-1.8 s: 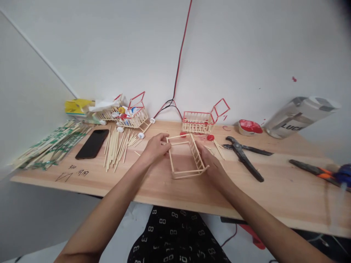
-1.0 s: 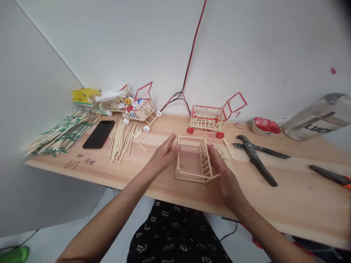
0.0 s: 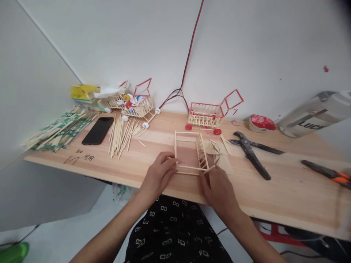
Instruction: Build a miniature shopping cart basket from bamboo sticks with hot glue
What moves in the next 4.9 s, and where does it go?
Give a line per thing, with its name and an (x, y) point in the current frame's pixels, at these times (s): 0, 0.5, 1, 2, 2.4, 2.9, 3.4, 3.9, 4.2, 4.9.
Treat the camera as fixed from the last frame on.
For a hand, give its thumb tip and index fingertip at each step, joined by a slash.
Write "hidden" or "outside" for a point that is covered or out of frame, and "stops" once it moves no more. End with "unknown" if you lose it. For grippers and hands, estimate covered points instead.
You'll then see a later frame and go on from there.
left hand: (174, 168)/(181, 163) (174, 168)/(180, 164) (176, 169)/(180, 164) (190, 130)/(190, 129) (190, 134)/(188, 132) (190, 132)/(190, 134) (189, 133)/(189, 136) (189, 133)/(189, 136) (189, 133)/(189, 136) (179, 119)/(180, 119)
right hand: (201, 172)/(200, 163) (203, 170)/(198, 161) (200, 168)/(198, 162) (204, 134)/(198, 137) (198, 138)/(195, 134) (197, 140)/(193, 135) (197, 141)/(192, 138) (197, 141)/(193, 142) (197, 142)/(193, 143) (207, 139)/(205, 132)

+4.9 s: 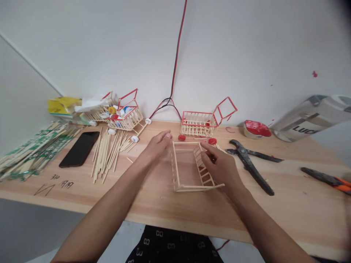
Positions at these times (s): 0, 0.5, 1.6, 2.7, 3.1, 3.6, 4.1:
left hand: (170, 133)/(173, 132) (181, 147)/(185, 139) (181, 145)/(186, 144) (180, 147)/(185, 145) (180, 147)/(183, 144) (170, 177)/(176, 161) (177, 184)/(184, 178)
right hand: (203, 153)/(200, 144) (206, 153)/(202, 144) (206, 152)/(204, 158) (205, 153)/(204, 159) (207, 151)/(202, 154) (223, 167)/(214, 156) (216, 183)/(205, 172)

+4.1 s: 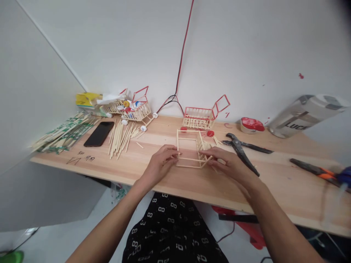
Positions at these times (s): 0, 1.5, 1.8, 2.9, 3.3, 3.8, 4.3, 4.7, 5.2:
left hand: (176, 159)/(182, 155) (181, 132)/(183, 122) (191, 131)/(195, 128) (180, 121)/(186, 117) (179, 135)/(180, 128) (177, 134)/(179, 128) (176, 135)/(179, 127) (177, 135)/(178, 128) (177, 134)/(175, 127)
right hand: (208, 160)/(199, 153) (201, 138)/(201, 133) (198, 138)/(198, 138) (198, 138)/(201, 143) (199, 140)/(202, 144) (199, 139)/(199, 143) (199, 139)/(199, 144) (199, 139)/(198, 144) (204, 137)/(203, 148)

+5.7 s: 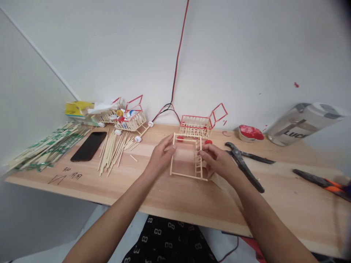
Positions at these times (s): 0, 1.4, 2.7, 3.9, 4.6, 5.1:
unpainted bamboo stick basket frame: (189, 156) (184, 162) stops
left hand: (176, 145)/(175, 133) (172, 147)/(172, 137) (175, 148)/(177, 140) (173, 148)/(178, 140) (172, 148)/(175, 142) (172, 148)/(176, 143)
right hand: (199, 153)/(199, 153) (197, 152)/(197, 157) (198, 151)/(193, 140) (195, 151)/(192, 141) stops

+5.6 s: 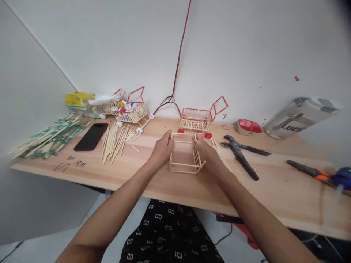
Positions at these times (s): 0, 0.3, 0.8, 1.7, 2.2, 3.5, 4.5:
unpainted bamboo stick basket frame: (185, 153) (179, 150) (178, 150) (193, 135) (188, 142) (181, 150) (184, 150)
left hand: (172, 139)/(174, 132) (168, 136)/(166, 129) unknown
right hand: (197, 140)/(194, 133) (196, 143)/(195, 131) (190, 148)/(186, 138) (200, 143)/(202, 137) (207, 136)/(197, 136) (202, 143)/(193, 138) (205, 142)/(197, 137)

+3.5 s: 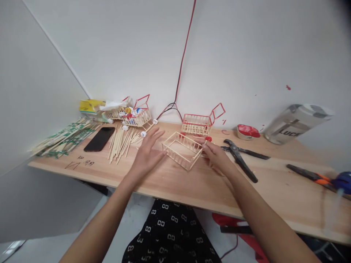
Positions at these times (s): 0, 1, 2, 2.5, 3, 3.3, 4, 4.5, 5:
unpainted bamboo stick basket frame: (183, 150) (185, 151) (186, 150) (181, 143) (176, 147) (176, 151) (178, 161) stops
left hand: (166, 151)/(165, 132) (164, 151)/(170, 126) (166, 148)/(169, 137) (167, 134)/(169, 133) (168, 134)/(168, 130) (171, 137)/(170, 132) (175, 142)/(177, 139) stops
right hand: (202, 145)/(194, 141) (205, 144)/(197, 140) (206, 144)/(199, 139) (197, 151)/(189, 141) (189, 161)/(186, 150) (189, 162)/(185, 155) (178, 142)/(180, 137) (177, 138)/(178, 141) (178, 139)/(179, 142)

